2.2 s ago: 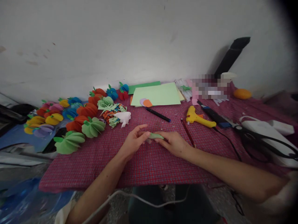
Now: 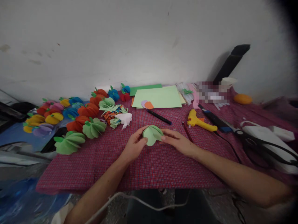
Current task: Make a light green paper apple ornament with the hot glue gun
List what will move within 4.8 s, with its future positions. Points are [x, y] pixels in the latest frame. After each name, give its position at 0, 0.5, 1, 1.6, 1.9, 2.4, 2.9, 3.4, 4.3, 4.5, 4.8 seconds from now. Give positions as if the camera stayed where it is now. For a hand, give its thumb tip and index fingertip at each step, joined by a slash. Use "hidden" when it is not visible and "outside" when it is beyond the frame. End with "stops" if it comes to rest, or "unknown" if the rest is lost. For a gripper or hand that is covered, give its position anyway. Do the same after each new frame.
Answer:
light green folded paper apple: [152, 135] [153, 136] [157, 137] [157, 136] [158, 137] [159, 137] [161, 135] [166, 137] [170, 142] stops
left hand: [149, 139]/[151, 126] [149, 136]/[151, 126] [152, 138]/[154, 128] [155, 139]/[155, 129] [156, 140]/[155, 129] [158, 142]/[157, 131] [157, 143]/[155, 127] [162, 150]/[157, 127] [152, 145]/[155, 133] [159, 147]/[159, 134] [157, 143]/[156, 134]
right hand: [161, 138]/[154, 133] [162, 135]/[155, 135] [162, 135]/[161, 137] [162, 135]/[160, 135] [161, 138]/[159, 138] [157, 148]/[156, 136] [162, 134]/[159, 134] [167, 133]/[168, 130] [169, 140]/[177, 145] [170, 141]/[177, 146] [167, 138]/[169, 136]

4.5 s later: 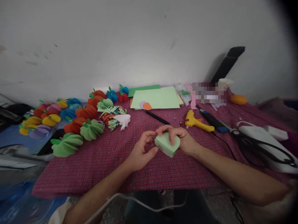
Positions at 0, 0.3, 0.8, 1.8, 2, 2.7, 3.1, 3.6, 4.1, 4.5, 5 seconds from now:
light green folded paper apple: [167, 144] [166, 143] [163, 143] [158, 135] [159, 135] [159, 141] [154, 137] [151, 135] [152, 135] [152, 135] [151, 133]
left hand: [157, 148]/[157, 135] [155, 144]/[154, 136] [153, 142]/[151, 134] [148, 140]/[152, 129] [148, 141]/[154, 132] [152, 143]/[155, 136] [148, 135]/[150, 135] [145, 132]/[146, 132] [147, 134]/[147, 133] [147, 134]/[147, 133] [144, 133]/[144, 131]
right hand: [167, 143]/[174, 147] [165, 140]/[166, 137] [164, 138]/[166, 137] [166, 131]/[161, 126] [166, 132]/[162, 127] [163, 137]/[162, 137] [163, 140]/[160, 130] [161, 147]/[156, 137] [164, 144]/[156, 135] [164, 143]/[156, 135] [163, 139]/[160, 126]

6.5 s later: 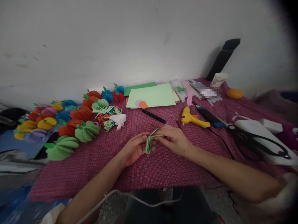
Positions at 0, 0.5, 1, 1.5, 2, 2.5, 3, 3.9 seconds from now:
light green folded paper apple: [150, 142] [156, 135] [155, 136] stops
left hand: [147, 137]/[152, 135] [155, 153]/[150, 127] [153, 147]/[152, 129] [154, 147]/[154, 131] [150, 142]/[152, 130] [154, 146]/[153, 129] [150, 144]/[150, 128] [149, 142]/[148, 127]
right hand: [157, 137]/[153, 138] [158, 134]/[155, 135] [157, 136]/[154, 136] [158, 137]/[152, 133] [159, 137]/[155, 138] [154, 143]/[153, 136] [156, 141]/[154, 136] [160, 134]/[155, 133]

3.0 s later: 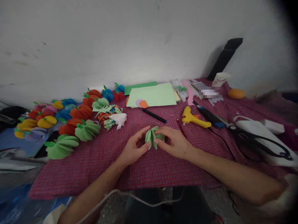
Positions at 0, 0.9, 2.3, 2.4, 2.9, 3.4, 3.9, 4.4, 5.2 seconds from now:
left hand: [151, 143]/[151, 127] [150, 142]/[149, 126] [151, 142]/[149, 128] [150, 142]/[149, 128] [149, 140]/[148, 127] [146, 136]/[147, 129] [143, 136]/[142, 128] [147, 140]/[143, 127] [145, 139]/[148, 127]
right hand: [156, 141]/[155, 136] [161, 134]/[156, 133] [156, 139]/[154, 133] [157, 139]/[154, 133] [157, 139]/[154, 133] [158, 135]/[155, 131] [158, 133]/[155, 129] stops

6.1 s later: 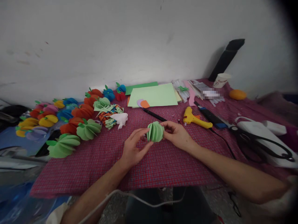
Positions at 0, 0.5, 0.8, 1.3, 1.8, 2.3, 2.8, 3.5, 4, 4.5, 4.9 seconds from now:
left hand: [150, 143]/[150, 130] [144, 137]/[144, 129] [143, 137]/[142, 125] [142, 138]/[147, 127] [147, 140]/[148, 130] [149, 142]/[148, 131] [148, 142]/[150, 131] [148, 141]/[149, 132] [155, 145]/[154, 139] [157, 146]/[153, 134] [155, 144]/[153, 135]
right hand: [160, 132]/[158, 128] [159, 132]/[158, 128] [159, 132]/[157, 128] [159, 132]/[157, 128] [159, 132]/[157, 128] [159, 133]/[157, 128] [159, 133]/[157, 128] [159, 134]/[157, 128] [159, 136]/[158, 137] stops

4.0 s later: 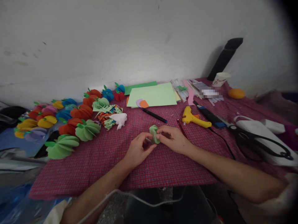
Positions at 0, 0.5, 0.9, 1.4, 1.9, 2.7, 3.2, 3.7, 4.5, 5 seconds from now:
left hand: [154, 145]/[153, 139] [156, 146]/[152, 134] [154, 144]/[152, 135] [147, 138]/[148, 139] [142, 137]/[146, 136] [154, 143]/[149, 135] [153, 142]/[149, 136] [149, 139]/[148, 134] [150, 139]/[149, 132] [148, 137]/[149, 133]

